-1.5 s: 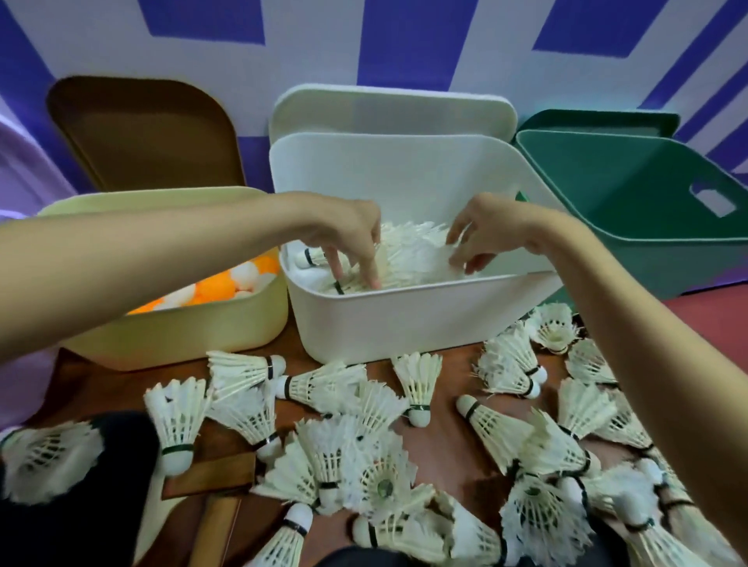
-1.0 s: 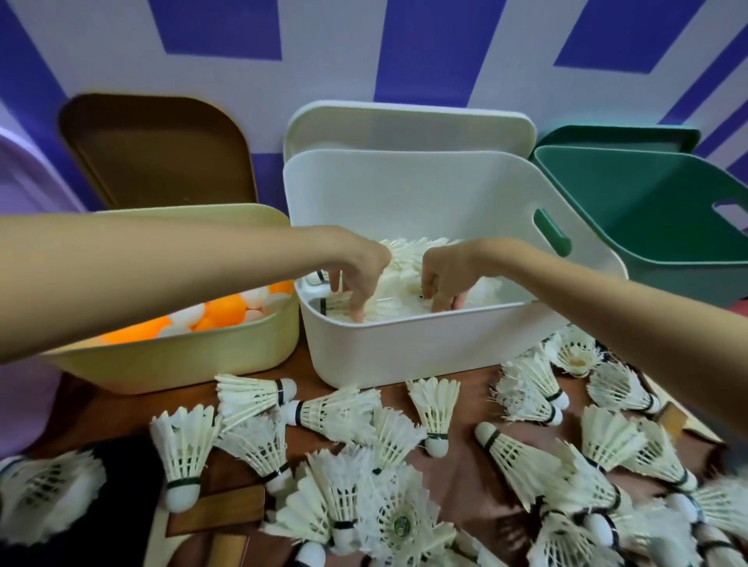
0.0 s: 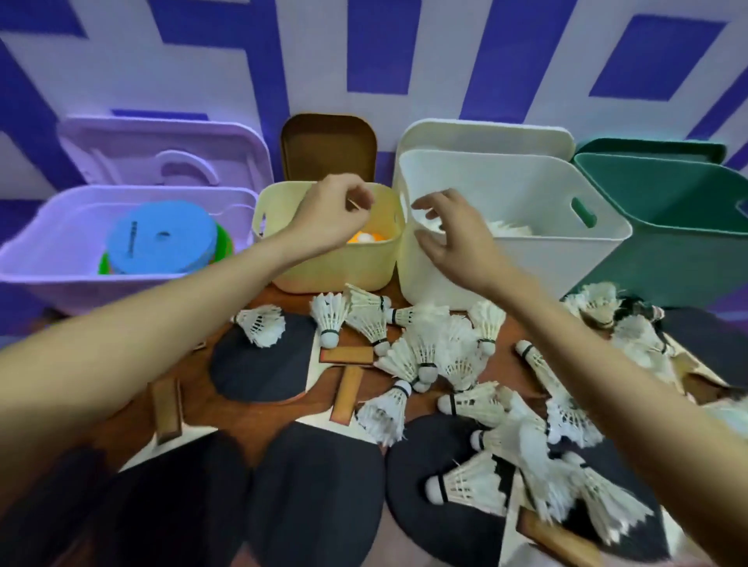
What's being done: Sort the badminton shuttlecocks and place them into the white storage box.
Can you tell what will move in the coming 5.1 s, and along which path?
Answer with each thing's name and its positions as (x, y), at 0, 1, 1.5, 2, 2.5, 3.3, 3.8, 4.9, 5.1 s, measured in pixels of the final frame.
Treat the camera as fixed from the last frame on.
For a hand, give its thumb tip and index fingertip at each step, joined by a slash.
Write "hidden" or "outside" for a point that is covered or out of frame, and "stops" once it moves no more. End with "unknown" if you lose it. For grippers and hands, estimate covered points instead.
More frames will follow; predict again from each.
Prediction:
white shuttlecock: (259, 324) (261, 324) (271, 376) (307, 407) (297, 416) (290, 422) (286, 411) (455, 282) (484, 226)
white shuttlecock: (330, 317) (307, 324) (290, 345) (318, 382) (313, 393) (298, 406) (294, 394) (482, 277) (511, 224)
white shuttlecock: (386, 413) (386, 413) (386, 413) (388, 408) (403, 380) (327, 367) (330, 350) (493, 257) (523, 217)
white shuttlecock: (369, 324) (369, 324) (369, 324) (369, 324) (369, 324) (369, 324) (380, 336) (540, 250) (567, 205)
left hand: (360, 210)/(374, 207) (249, 332)/(265, 304) (285, 395)/(275, 349) (318, 427)/(297, 375) (313, 435)/(298, 385) (303, 445)/(285, 396) (299, 433)/(281, 381) (476, 309)/(464, 269) (505, 248)/(486, 220)
right hand: (417, 232)/(414, 207) (320, 310)/(316, 303) (305, 362)/(300, 363) (381, 401)/(394, 377) (421, 385)/(413, 384) (394, 366)/(385, 336) (397, 377)/(396, 381) (575, 268)/(578, 267) (598, 218)/(604, 221)

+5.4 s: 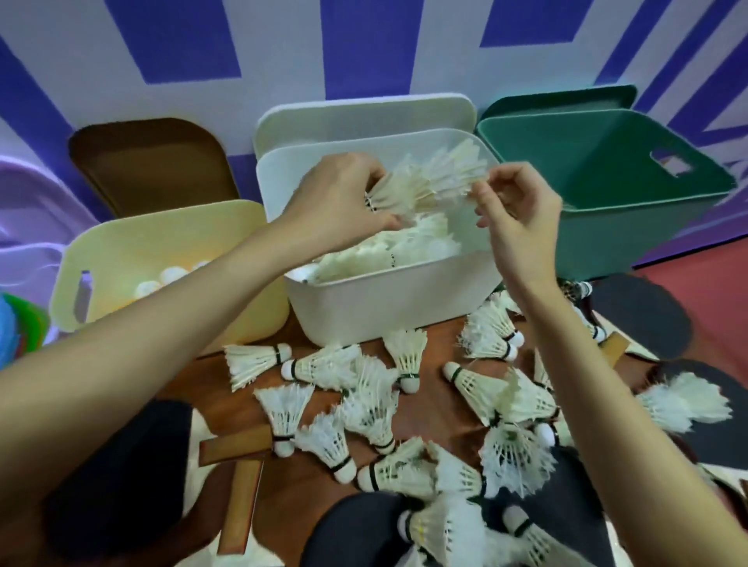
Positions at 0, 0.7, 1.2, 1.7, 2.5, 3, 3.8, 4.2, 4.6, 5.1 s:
white shuttlecock: (389, 194) (442, 252) hidden hidden hidden hidden hidden hidden hidden hidden
white shuttlecock: (410, 186) (454, 232) hidden hidden hidden hidden hidden hidden hidden hidden
white shuttlecock: (436, 177) (465, 212) hidden hidden hidden hidden hidden hidden hidden hidden
white shuttlecock: (463, 166) (471, 188) hidden hidden hidden hidden hidden hidden hidden hidden
white shuttlecock: (284, 415) (284, 415) (284, 415) (284, 415) (283, 416) (268, 380) (250, 566) outside outside (238, 559)
white shuttlecock: (369, 417) (369, 417) (369, 417) (369, 417) (369, 417) (379, 441) (263, 526) (269, 527) (247, 530) (255, 520)
white shuttlecock: outside outside outside outside outside outside outside (388, 562) (364, 533) (273, 501)
left hand: (411, 222)/(381, 200) (454, 257)/(438, 245) (430, 271)/(413, 265) (381, 206)/(387, 205) (301, 413)/(261, 408) (282, 418)/(239, 388) outside outside outside outside
right hand: (481, 181)/(484, 181) (487, 188)/(486, 189) (481, 245)/(480, 256) (433, 224)/(432, 209) (394, 446)/(393, 439) (414, 502)/(413, 494) outside outside/(430, 565) outside/(387, 563) outside/(275, 555)

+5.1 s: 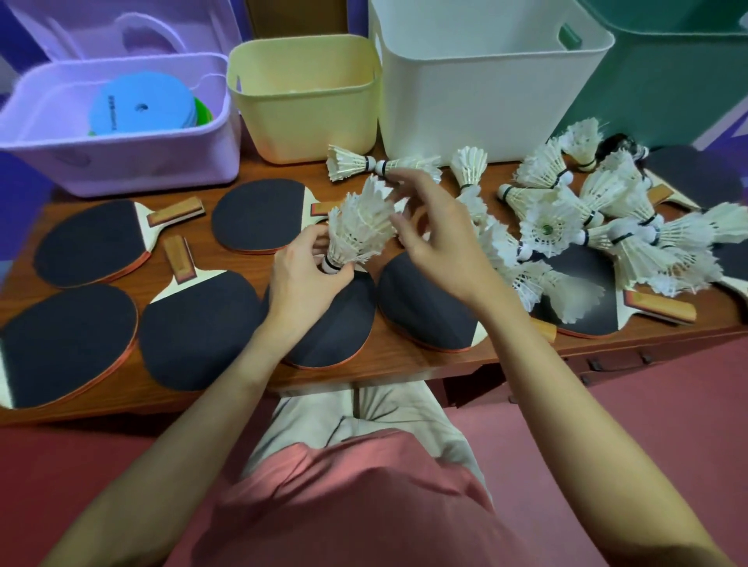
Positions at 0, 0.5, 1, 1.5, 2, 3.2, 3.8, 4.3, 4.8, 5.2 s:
white shuttlecock: (348, 164) (348, 164) (348, 164) (348, 164) (348, 164) (348, 164) (348, 164) (349, 158) (323, 130) (356, 160)
white shuttlecock: (411, 167) (411, 167) (411, 167) (411, 167) (411, 167) (411, 167) (411, 167) (402, 170) (422, 93) (373, 130)
white shuttlecock: (342, 248) (330, 197) (324, 127) outside (418, 41) hidden hidden hidden hidden hidden
white shuttlecock: (397, 217) (395, 219) (445, 35) outside (465, 22) hidden hidden hidden hidden hidden
white shuttlecock: (354, 229) (342, 177) (340, 109) outside (434, 39) hidden hidden hidden hidden hidden
white shuttlecock: (370, 208) (356, 155) (358, 90) outside (449, 37) hidden hidden hidden hidden hidden
left hand: (354, 262)/(340, 231) (344, 209)/(326, 182) (334, 139)/(318, 104) (392, 9)/outside (412, 44)/(412, 25) outside (348, 171)/(312, 158) (359, 162)/(327, 157) (342, 146)/(320, 114) (370, 179)/(355, 138)
right hand: (397, 209)/(389, 173) (402, 206)/(387, 181) (474, 26)/(471, 26) outside (492, 21)/(487, 26) (448, 29)/(442, 6) (419, 173)/(438, 142) (408, 161)/(423, 151) (434, 101)/(447, 60) (387, 142)/(373, 91)

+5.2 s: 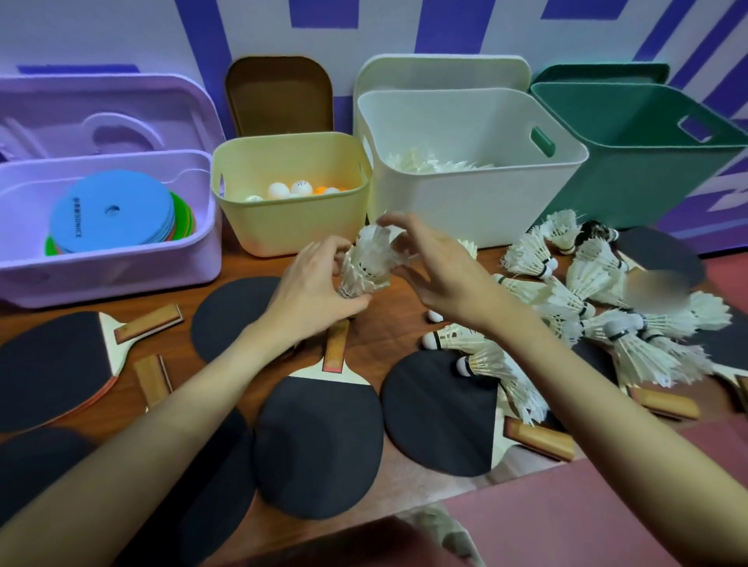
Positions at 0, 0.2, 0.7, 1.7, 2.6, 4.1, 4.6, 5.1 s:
white shuttlecock: (358, 276) (363, 290) (392, 329) (397, 255) (455, 130) hidden hidden hidden
white shuttlecock: (376, 250) (386, 261) (418, 295) (436, 241) (471, 132) hidden hidden hidden
white shuttlecock: (437, 314) (437, 314) (437, 314) (437, 314) (437, 314) (437, 314) (437, 314) (458, 304)
white shuttlecock: (485, 362) (485, 362) (489, 357) (468, 227) (484, 135) hidden hidden hidden
left hand: (373, 296)/(355, 252) (384, 304)/(367, 267) (408, 347)/(392, 304) (415, 276)/(411, 228) (468, 158)/(446, 143) (458, 125)/(454, 115) (443, 293)/(440, 276) (454, 316)/(449, 288)
right hand: (394, 267)/(379, 221) (396, 281)/(390, 223) (496, 350)/(518, 319) (500, 236)/(510, 204) (513, 108)/(518, 85) (495, 152)/(499, 126) (502, 310)/(500, 282) (492, 341)/(480, 303)

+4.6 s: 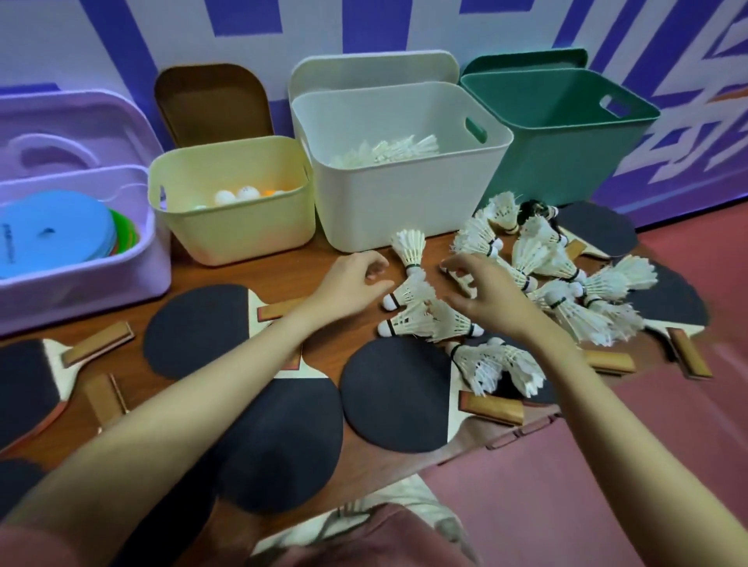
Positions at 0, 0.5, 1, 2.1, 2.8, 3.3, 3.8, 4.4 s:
white shuttlecock: (409, 250) (409, 250) (409, 250) (409, 250) (409, 250) (405, 254) (394, 253) (381, 109)
white shuttlecock: (408, 293) (410, 291) (347, 273) (272, 313) (282, 310) (300, 288) (286, 272) (315, 149)
white shuttlecock: (407, 321) (407, 321) (407, 321) (337, 308) (304, 272) (330, 252) (318, 236) (358, 128)
white shuttlecock: (452, 321) (442, 321) (420, 300) (283, 288) (292, 291) (313, 270) (300, 254) (335, 138)
left hand: (390, 281)/(387, 266) (406, 303)/(400, 277) (343, 292)/(334, 265) (286, 329)/(267, 296) (299, 326)/(280, 288) (316, 305)/(297, 269) (303, 290)/(283, 252) (328, 176)/(315, 129)
right hand: (443, 291)/(440, 265) (441, 322)/(428, 287) (422, 306)/(417, 283) (331, 306)/(326, 268) (320, 276)/(312, 283) (403, 242)/(406, 221) (396, 240)/(401, 243) (404, 104)/(401, 105)

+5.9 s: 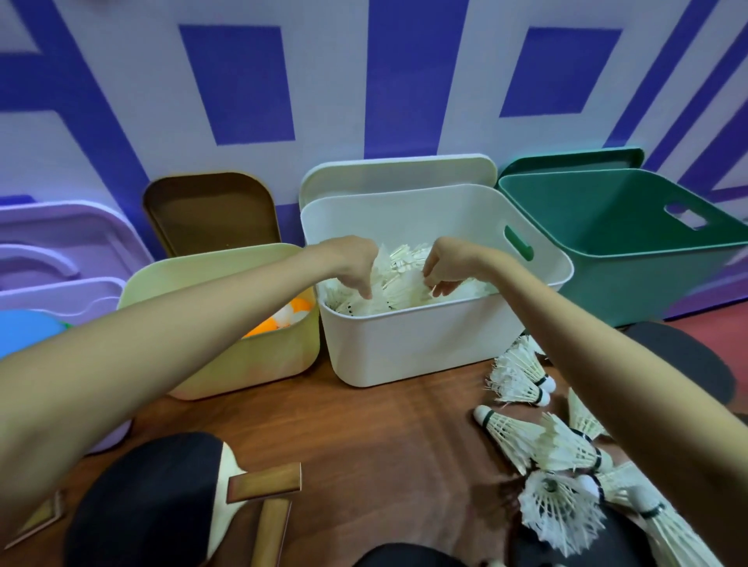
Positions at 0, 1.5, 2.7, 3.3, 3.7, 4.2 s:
white shuttlecock: (561, 510) (561, 510) (562, 516) (509, 537) (497, 517) (460, 551)
left hand: (374, 295)/(356, 283) outside outside/(444, 557) outside/(393, 515) outside/(382, 516) outside/(353, 513)
right hand: (435, 280)/(433, 282) outside (584, 545)/(621, 521) (571, 537)/(577, 520) (485, 526)/(502, 532) (507, 564)/(493, 554)

